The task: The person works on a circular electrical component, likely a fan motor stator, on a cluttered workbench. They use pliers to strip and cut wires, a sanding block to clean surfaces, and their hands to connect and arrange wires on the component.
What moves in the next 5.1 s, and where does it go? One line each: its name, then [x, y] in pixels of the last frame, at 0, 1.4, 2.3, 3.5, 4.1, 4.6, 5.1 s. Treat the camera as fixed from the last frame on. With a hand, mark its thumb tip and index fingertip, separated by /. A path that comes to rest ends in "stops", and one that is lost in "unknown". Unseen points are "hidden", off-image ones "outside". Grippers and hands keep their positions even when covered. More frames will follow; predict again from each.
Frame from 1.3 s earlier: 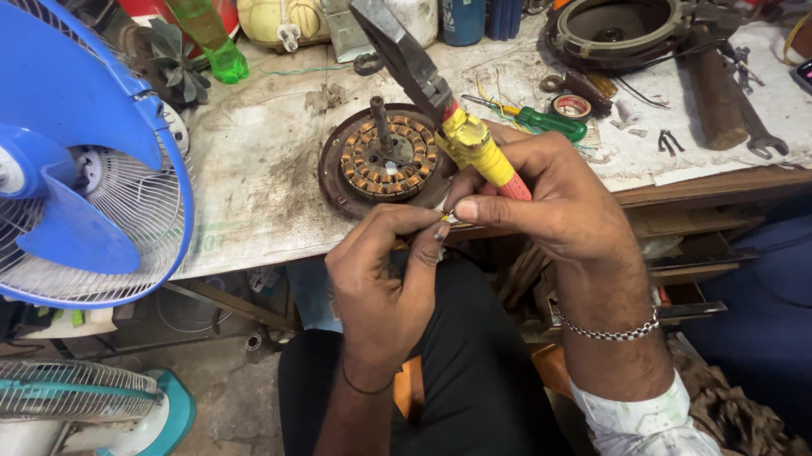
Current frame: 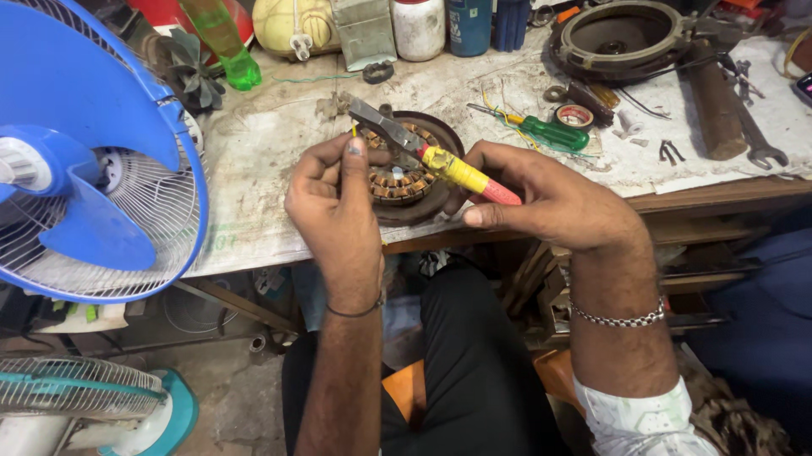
pliers with red and yellow handles: [439, 161] [437, 167] [451, 139] [444, 168] [447, 167] [440, 169] [430, 191]
short yellow wire: [354, 132] [375, 243] [377, 238] [376, 233] [371, 236] [364, 142] [347, 181]
left hand: [356, 144]/[357, 140] [355, 155]/[361, 162] [369, 156]/[378, 152] [363, 161]/[364, 160] [370, 166]/[370, 163] [360, 169]/[369, 162] [338, 186]/[355, 206]
right hand: [465, 220]/[458, 197] [457, 225]/[447, 201] [461, 202]/[460, 179] [458, 224]/[459, 183] [466, 217]/[461, 180] [456, 215]/[444, 175] [448, 238]/[436, 222]

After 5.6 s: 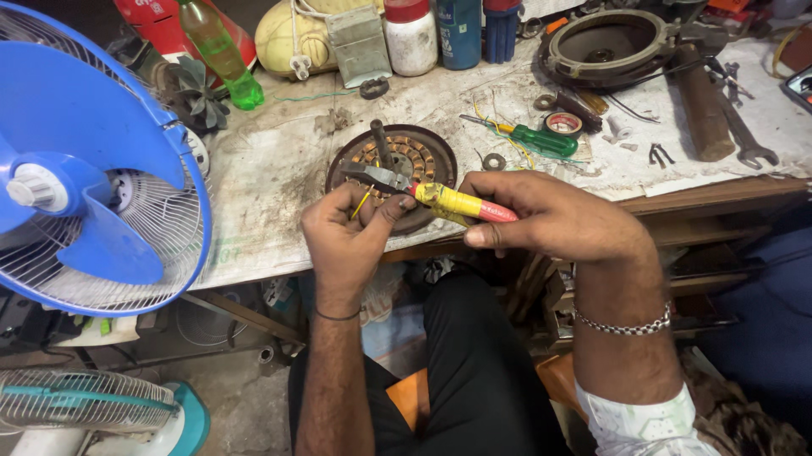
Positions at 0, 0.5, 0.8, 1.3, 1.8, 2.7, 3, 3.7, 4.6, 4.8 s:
pliers with red and yellow handles: [435, 199] [507, 136] [493, 154] stops
short yellow wire: [360, 204] [355, 188] [382, 197] [387, 210] [385, 211] [395, 206] [398, 204] [406, 192] stops
left hand: [404, 195]/[369, 226] [354, 194]/[367, 199] [378, 206]/[386, 192] [402, 203]/[404, 187] [401, 200]/[399, 190] [413, 199]/[413, 194] [418, 200]/[414, 193] [418, 191]/[415, 186] [418, 196]/[414, 189] [418, 198]/[414, 191]
right hand: [461, 241]/[459, 225] [513, 156]/[522, 151] [454, 187]/[456, 155] [430, 203]/[425, 174] [426, 200]/[424, 177] [424, 197]/[430, 184] [429, 192]/[438, 189] [439, 187]/[426, 170] [430, 191]/[437, 183] [423, 187]/[433, 194]

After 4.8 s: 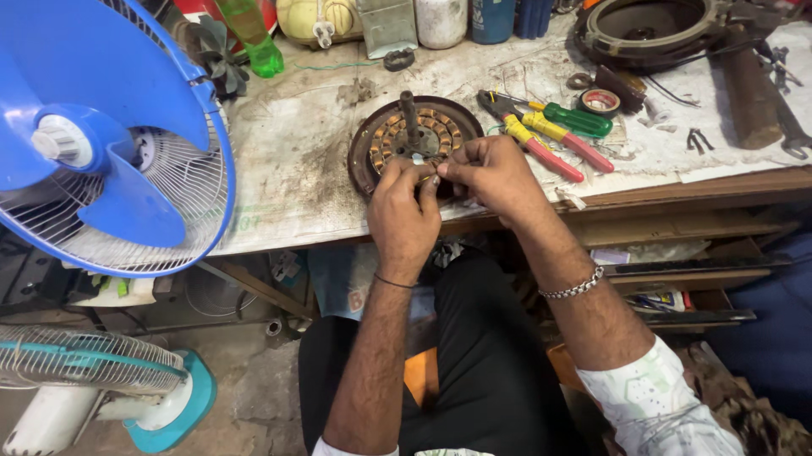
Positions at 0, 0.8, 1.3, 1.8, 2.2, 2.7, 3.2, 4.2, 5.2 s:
short yellow wire: [424, 179] [420, 178] [421, 174] [436, 175] [437, 176] [442, 194] [450, 222] [452, 226] [445, 218]
left hand: [434, 179]/[430, 172] [431, 177]/[429, 171] [434, 172]/[433, 167] [445, 173]/[441, 168] [447, 177]/[443, 170] [451, 195]/[448, 186] [459, 222]/[455, 214] [462, 226]/[459, 218] [459, 214]/[458, 210]
right hand: [440, 168]/[449, 177] [451, 180]/[450, 161] [459, 177]/[448, 164] [460, 170]/[465, 171] [477, 181]/[465, 161] [468, 201]/[472, 180] [483, 227]/[477, 208] [477, 230]/[476, 232] [490, 229]/[476, 204]

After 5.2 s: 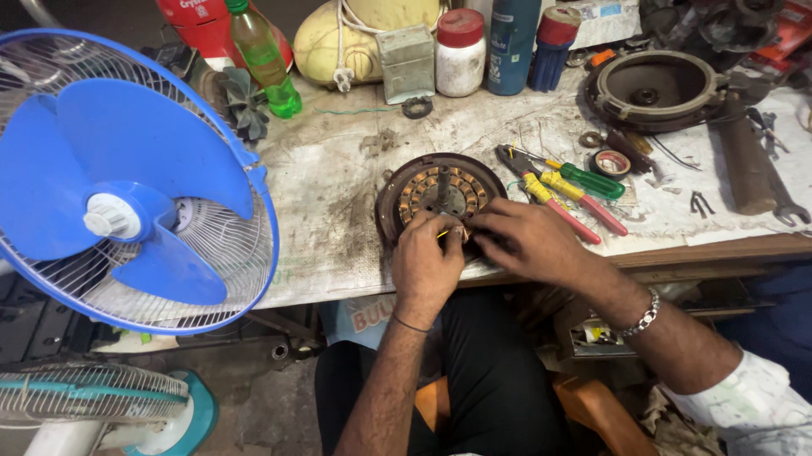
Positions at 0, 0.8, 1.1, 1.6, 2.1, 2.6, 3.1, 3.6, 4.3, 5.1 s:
short yellow wire: [443, 233] [448, 234] [449, 236] [456, 240] [453, 241] [454, 242] [463, 245] [469, 244] [476, 245] [477, 243]
left hand: [457, 230]/[456, 225] [464, 228]/[461, 225] [461, 234]/[461, 229] [466, 239]/[465, 231] [466, 240]/[462, 234] [468, 240]/[464, 236] [471, 245]/[469, 240] [474, 248]/[471, 239] stops
right hand: [486, 243]/[473, 219] [495, 241]/[476, 224] [478, 242]/[480, 233] [493, 227]/[492, 216] [493, 243]/[479, 225] [491, 245]/[476, 224] [488, 240]/[496, 243] [506, 250]/[489, 228] [504, 233]/[506, 223] [487, 235]/[492, 245]

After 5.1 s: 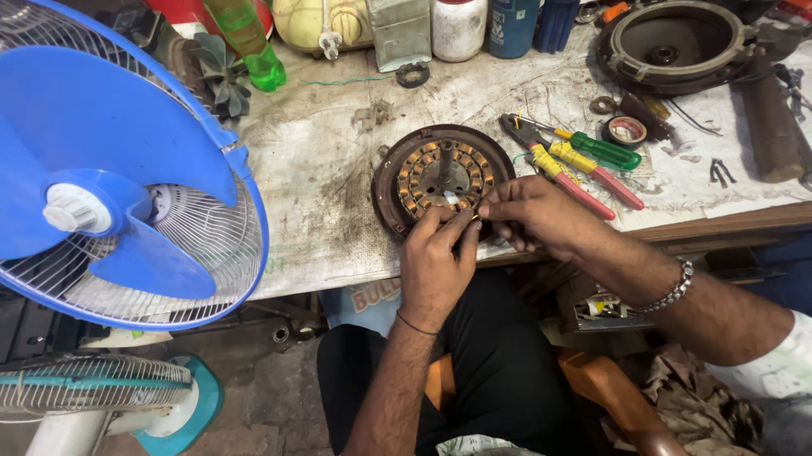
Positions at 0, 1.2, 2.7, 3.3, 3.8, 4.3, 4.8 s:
right hand: [484, 209]/[489, 219] [477, 209]/[486, 220] [505, 232]/[481, 217] [507, 226]/[479, 212] [478, 219]/[483, 209] [489, 190]/[488, 190] [504, 225]/[481, 209]

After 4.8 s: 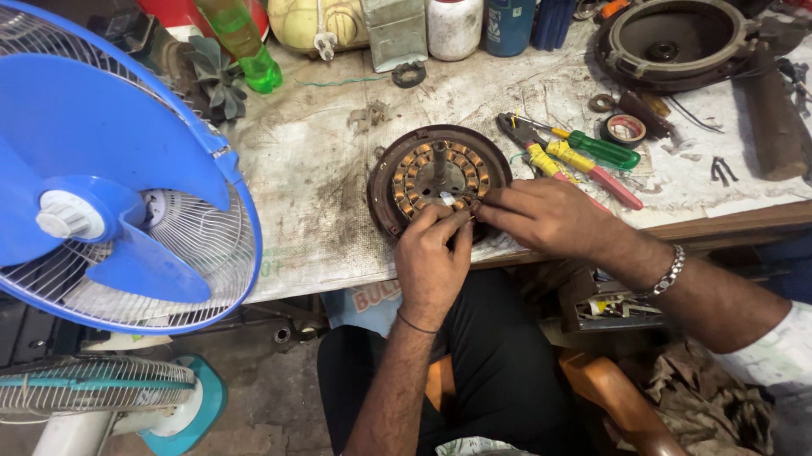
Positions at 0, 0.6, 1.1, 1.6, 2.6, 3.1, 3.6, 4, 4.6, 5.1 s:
right hand: [505, 223]/[481, 207] [492, 202]/[495, 194] [486, 221]/[487, 212] [501, 218]/[491, 200] [509, 228]/[486, 213] [482, 216]/[488, 209] [502, 205]/[492, 186] [500, 224]/[479, 208] [496, 199]/[496, 189] [491, 225]/[480, 208]

